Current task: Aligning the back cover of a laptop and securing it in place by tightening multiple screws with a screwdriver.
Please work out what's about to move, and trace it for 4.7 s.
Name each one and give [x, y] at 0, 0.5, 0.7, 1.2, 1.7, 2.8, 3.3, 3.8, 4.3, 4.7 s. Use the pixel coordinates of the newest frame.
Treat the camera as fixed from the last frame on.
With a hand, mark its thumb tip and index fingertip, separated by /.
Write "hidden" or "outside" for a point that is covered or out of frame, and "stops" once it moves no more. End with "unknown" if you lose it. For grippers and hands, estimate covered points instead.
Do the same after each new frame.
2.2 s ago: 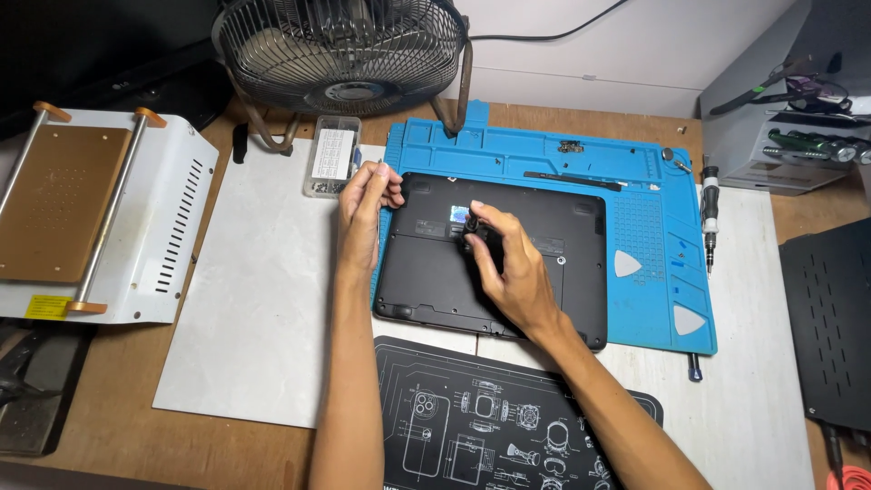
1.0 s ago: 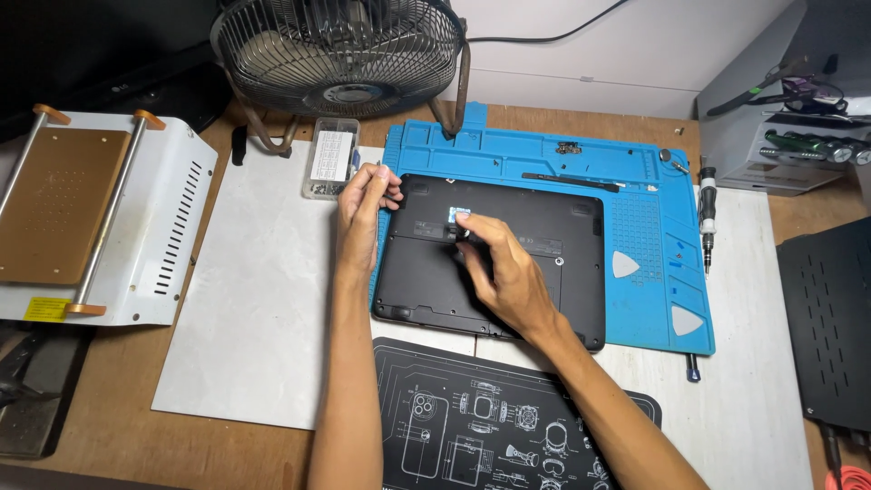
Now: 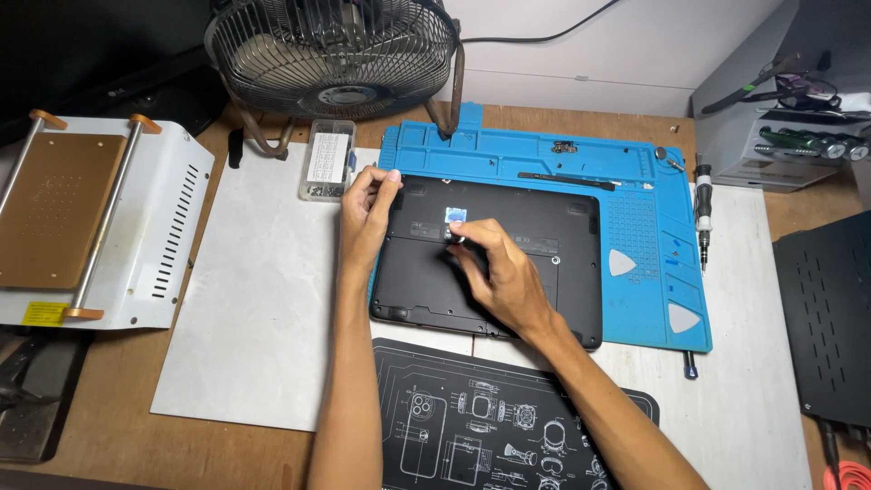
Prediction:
black precision screwdriver: [456, 238] [542, 190] [591, 203] [594, 237] [580, 245] [612, 228] [616, 224] [612, 226] [618, 228] [668, 221]
left hand: [396, 173]/[401, 187] [398, 173]/[401, 187] [399, 173]/[401, 187] [400, 175]/[403, 188] [394, 170]/[401, 185] [394, 172]/[403, 185] [421, 187]/[427, 176] [415, 181]/[408, 196] [404, 178]/[401, 190] [403, 178]/[401, 191]
right hand: [457, 253]/[454, 229] [544, 196]/[580, 155] [591, 211]/[636, 169] [591, 247]/[630, 212] [575, 253]/[601, 227] [599, 235]/[615, 214] [603, 230]/[616, 208] [599, 232]/[612, 209] [605, 231]/[620, 214] [655, 221]/[673, 209]

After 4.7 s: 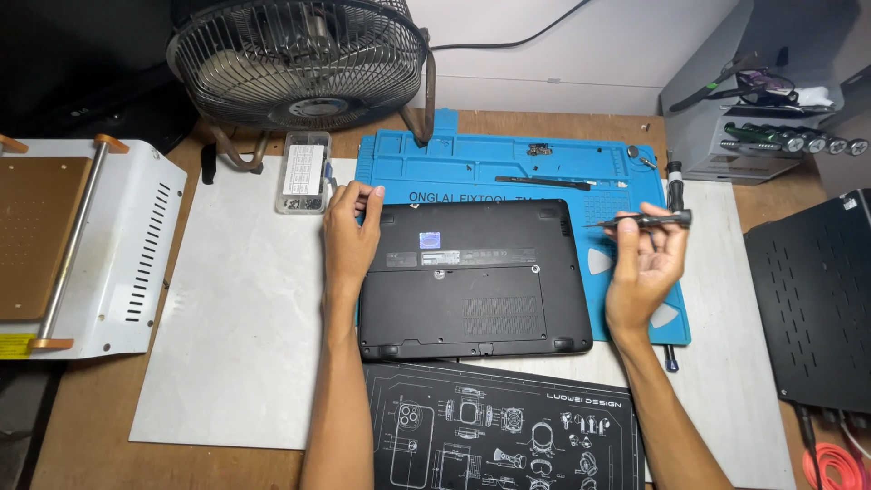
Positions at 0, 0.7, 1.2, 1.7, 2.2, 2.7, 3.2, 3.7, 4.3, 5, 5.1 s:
black precision screwdriver: [641, 220] [505, 157] [514, 160] [530, 205] [527, 209] [523, 210] [530, 208] [534, 206] [588, 205] [602, 246] [614, 242]
left hand: [379, 188]/[378, 202] [379, 191]/[379, 206] [379, 191]/[379, 205] [389, 198]/[387, 207] [444, 218]/[438, 212] [479, 235]/[478, 231] [479, 237]/[475, 234] [467, 231]/[472, 230] [460, 230]/[473, 221] [459, 228]/[467, 215] [459, 228]/[467, 215]
right hand: [628, 221]/[645, 208] [492, 167]/[495, 147] [503, 169]/[509, 147] [523, 210]/[531, 188] [518, 214]/[525, 191] [515, 216]/[521, 192] [519, 214]/[523, 191] [528, 207]/[531, 189] [588, 209]/[599, 178] [594, 253]/[628, 228] [602, 249]/[643, 227]

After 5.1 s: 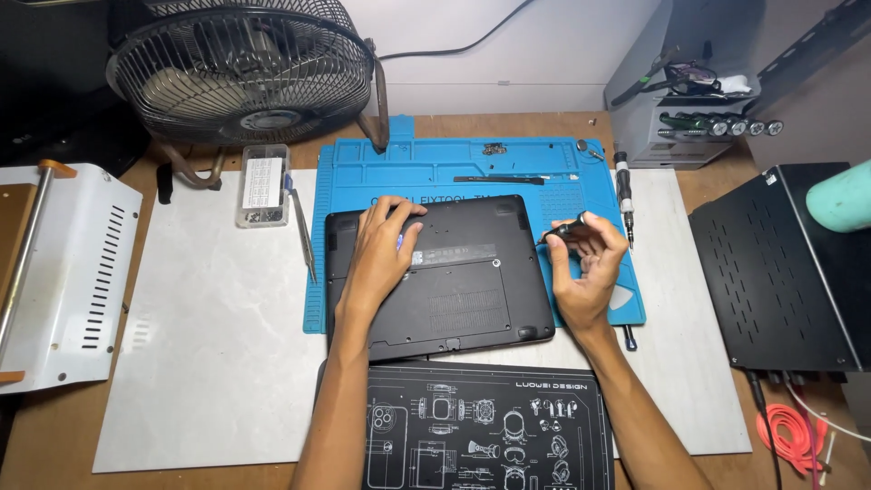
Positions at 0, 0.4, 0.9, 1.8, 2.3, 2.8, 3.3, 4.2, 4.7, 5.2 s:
black precision screwdriver: [565, 230] [525, 250] [515, 252] [509, 243] stops
right hand: [555, 237]/[589, 214] [516, 257]/[546, 233] [500, 258]/[525, 242] [497, 258]/[517, 231] [506, 255]/[519, 221] [510, 250]/[528, 214] [503, 255]/[525, 221] stops

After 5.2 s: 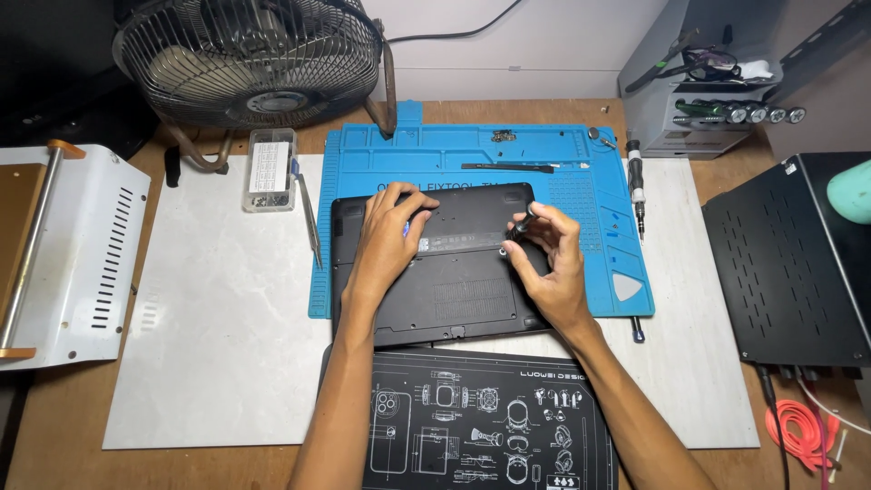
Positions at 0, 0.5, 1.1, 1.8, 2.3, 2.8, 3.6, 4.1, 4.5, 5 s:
black precision screwdriver: [520, 227] [521, 226] [528, 228] [540, 231] [539, 232] [530, 235] [361, 323] [316, 336] [329, 328] [327, 335]
left hand: [427, 215]/[438, 209] [430, 217]/[438, 211] [429, 217]/[438, 210] [490, 251]/[489, 237] [491, 248]/[489, 244] [495, 251]/[494, 236] [381, 196]/[382, 184] [334, 186]/[343, 175] [337, 188]/[344, 178] [340, 189]/[348, 179]
right hand: [508, 245]/[536, 204] [509, 244]/[536, 203] [522, 240]/[554, 202] [531, 238]/[583, 218] [531, 239]/[581, 222] [522, 242]/[567, 223] [365, 337]/[367, 308] [325, 342]/[306, 326] [329, 342]/[325, 315] [329, 347]/[317, 327]

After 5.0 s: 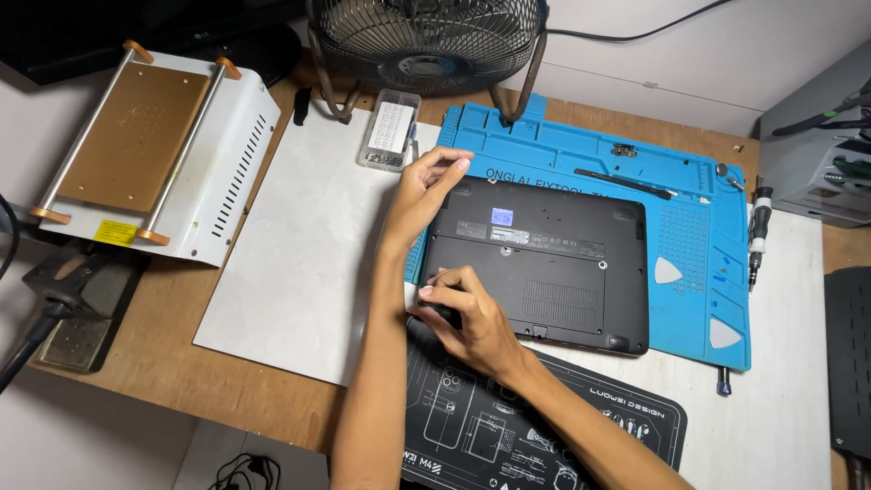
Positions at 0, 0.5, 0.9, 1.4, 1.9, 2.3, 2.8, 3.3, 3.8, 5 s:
black precision screwdriver: [426, 298] [422, 296] [417, 292] [414, 299] [409, 302] [419, 308] [681, 338] [682, 344] stops
right hand: [421, 311]/[423, 288] [422, 309]/[419, 289] [418, 310]/[411, 285] [419, 310]/[409, 296] [416, 317]/[401, 306] [425, 318]/[411, 315] [660, 336]/[728, 356] [655, 341]/[714, 338] [652, 337]/[706, 334] [652, 337]/[709, 341]

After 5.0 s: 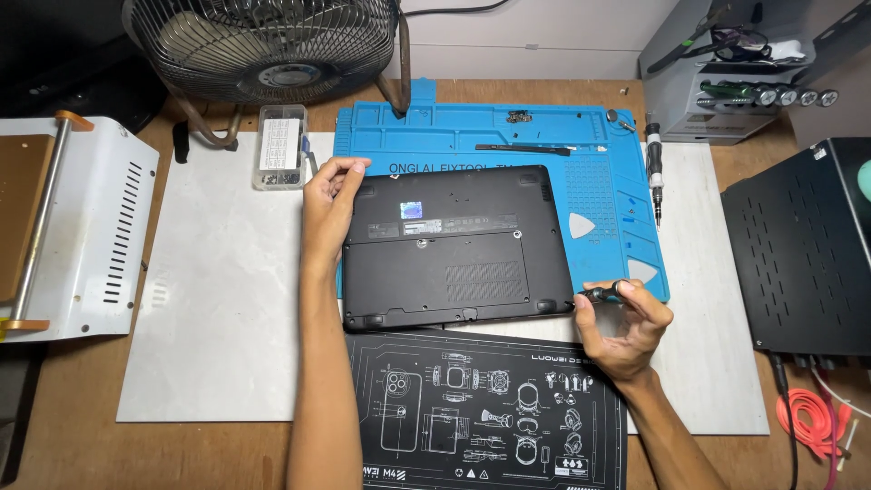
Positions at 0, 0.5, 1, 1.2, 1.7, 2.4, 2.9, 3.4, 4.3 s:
black precision screwdriver: [602, 294] [628, 224] [569, 134] stops
right hand: [575, 294]/[622, 285] [604, 228]/[670, 202] [561, 145]/[592, 111] stops

